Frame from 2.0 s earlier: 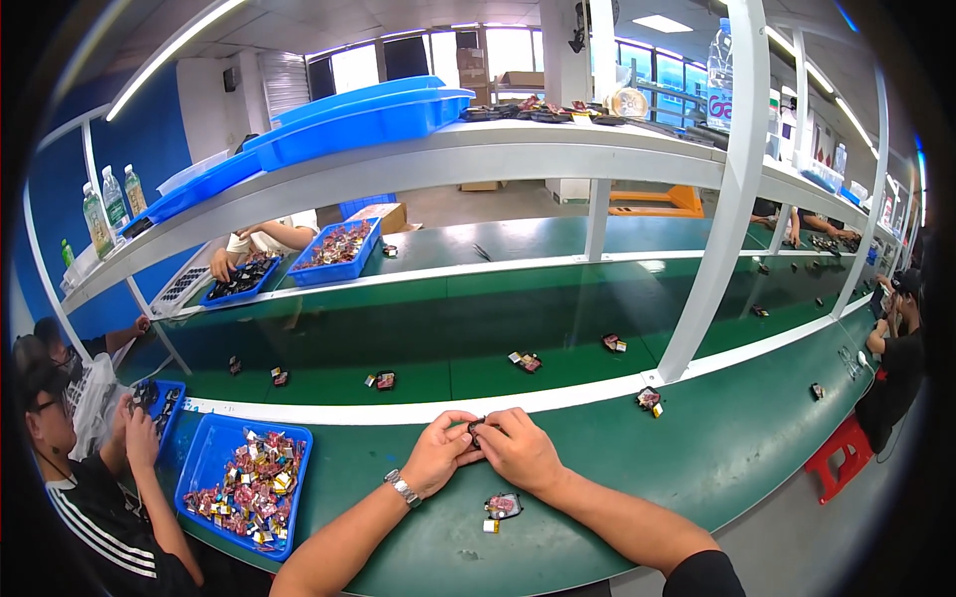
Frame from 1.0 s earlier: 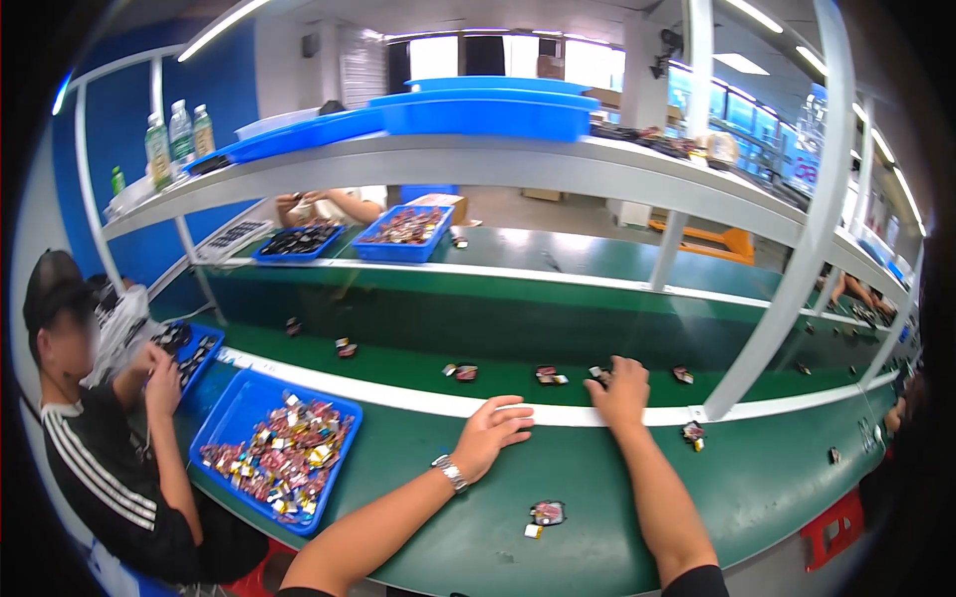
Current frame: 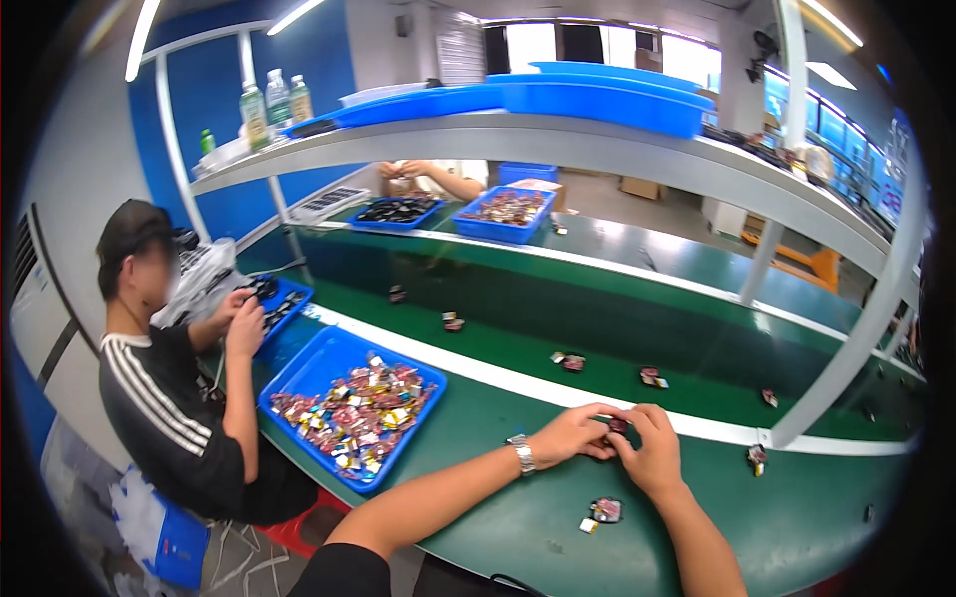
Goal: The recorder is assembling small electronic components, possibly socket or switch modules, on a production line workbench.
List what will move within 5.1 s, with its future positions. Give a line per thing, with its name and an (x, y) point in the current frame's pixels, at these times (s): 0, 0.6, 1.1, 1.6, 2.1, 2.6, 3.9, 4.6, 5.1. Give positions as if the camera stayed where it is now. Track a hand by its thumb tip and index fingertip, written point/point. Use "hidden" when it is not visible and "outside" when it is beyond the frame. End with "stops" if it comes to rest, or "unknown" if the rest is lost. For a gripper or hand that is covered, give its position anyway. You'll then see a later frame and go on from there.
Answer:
small black module with red circuit board and battery: (618, 427) (616, 423) (619, 429) (628, 430) (641, 427) (654, 418) (675, 417) (676, 417) (641, 363)
left hand: (604, 426)/(618, 415) (592, 423)/(606, 412) (592, 430)/(605, 418) (589, 434)/(604, 418) (587, 424)/(599, 413) (589, 423)/(599, 412) (587, 421)/(600, 406) (589, 423)/(601, 407) (574, 398)/(574, 373)
right hand: (613, 436)/(621, 413) (608, 442)/(605, 424) (605, 443)/(604, 433) (603, 445)/(604, 438) (596, 438)/(595, 428) (597, 436)/(597, 424) (605, 433)/(605, 422) (602, 431)/(603, 420) (596, 373)/(605, 361)

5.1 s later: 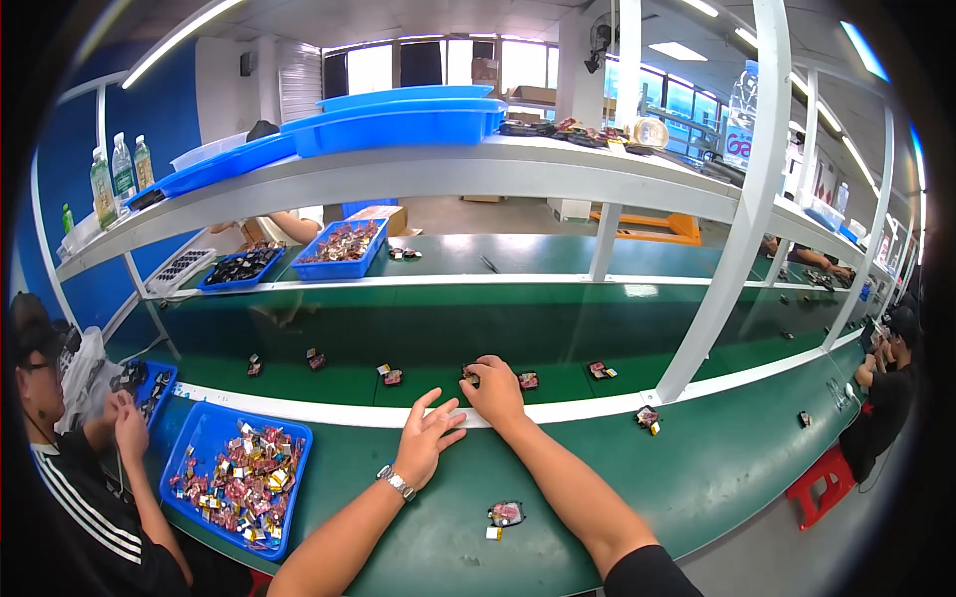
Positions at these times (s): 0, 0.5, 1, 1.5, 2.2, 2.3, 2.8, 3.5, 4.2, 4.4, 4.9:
small black module with red circuit board and battery: (471, 376) (613, 365) stops
small black module with red circuit board and battery: (527, 381) (525, 379) (474, 438) (476, 438) (482, 438) (486, 437) (492, 435) (491, 435) (494, 430) (491, 428) (482, 431)
left hand: (443, 416)/(437, 392) (452, 418)/(455, 405) (462, 427)/(478, 432) (462, 436)/(476, 425) (471, 452)/(481, 427) (472, 452)/(481, 427) (464, 441)/(476, 427) (463, 438)/(475, 426) (464, 435)/(472, 423) stops
right hand: (461, 385)/(467, 372) (526, 389)/(551, 371) (495, 450)/(485, 420) (488, 454)/(480, 440) unknown

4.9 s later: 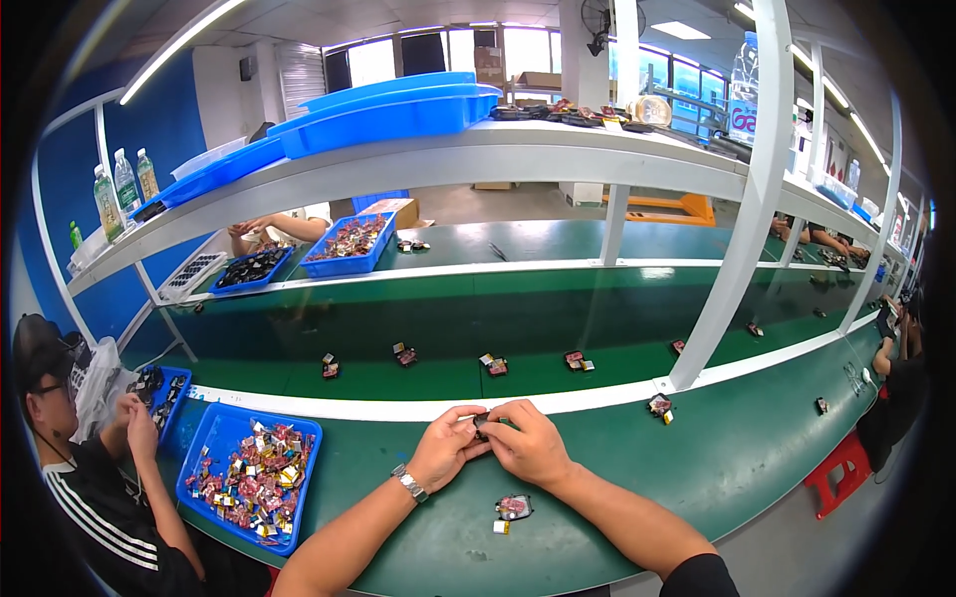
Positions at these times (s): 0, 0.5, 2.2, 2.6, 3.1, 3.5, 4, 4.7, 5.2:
small black module with red circuit board and battery: (482, 425) (482, 428) (510, 355) stops
small black module with red circuit board and battery: (496, 366) (496, 366) (553, 363) (486, 436) (472, 436) stops
left hand: (475, 427)/(483, 411) (479, 428)/(484, 412) (461, 414)/(467, 410) (466, 416)/(485, 424) (472, 442)/(482, 424) (473, 444)/(482, 426) (472, 444)/(480, 427) (473, 446)/(482, 427) (476, 453)/(484, 430)
right hand: (495, 438)/(487, 425) (495, 437)/(488, 424) (534, 375)/(551, 359) (500, 446)/(494, 407) (488, 446)/(484, 427) (487, 451)/(482, 436) (489, 451)/(480, 435) (493, 454)/(491, 446) (489, 452)/(487, 445)

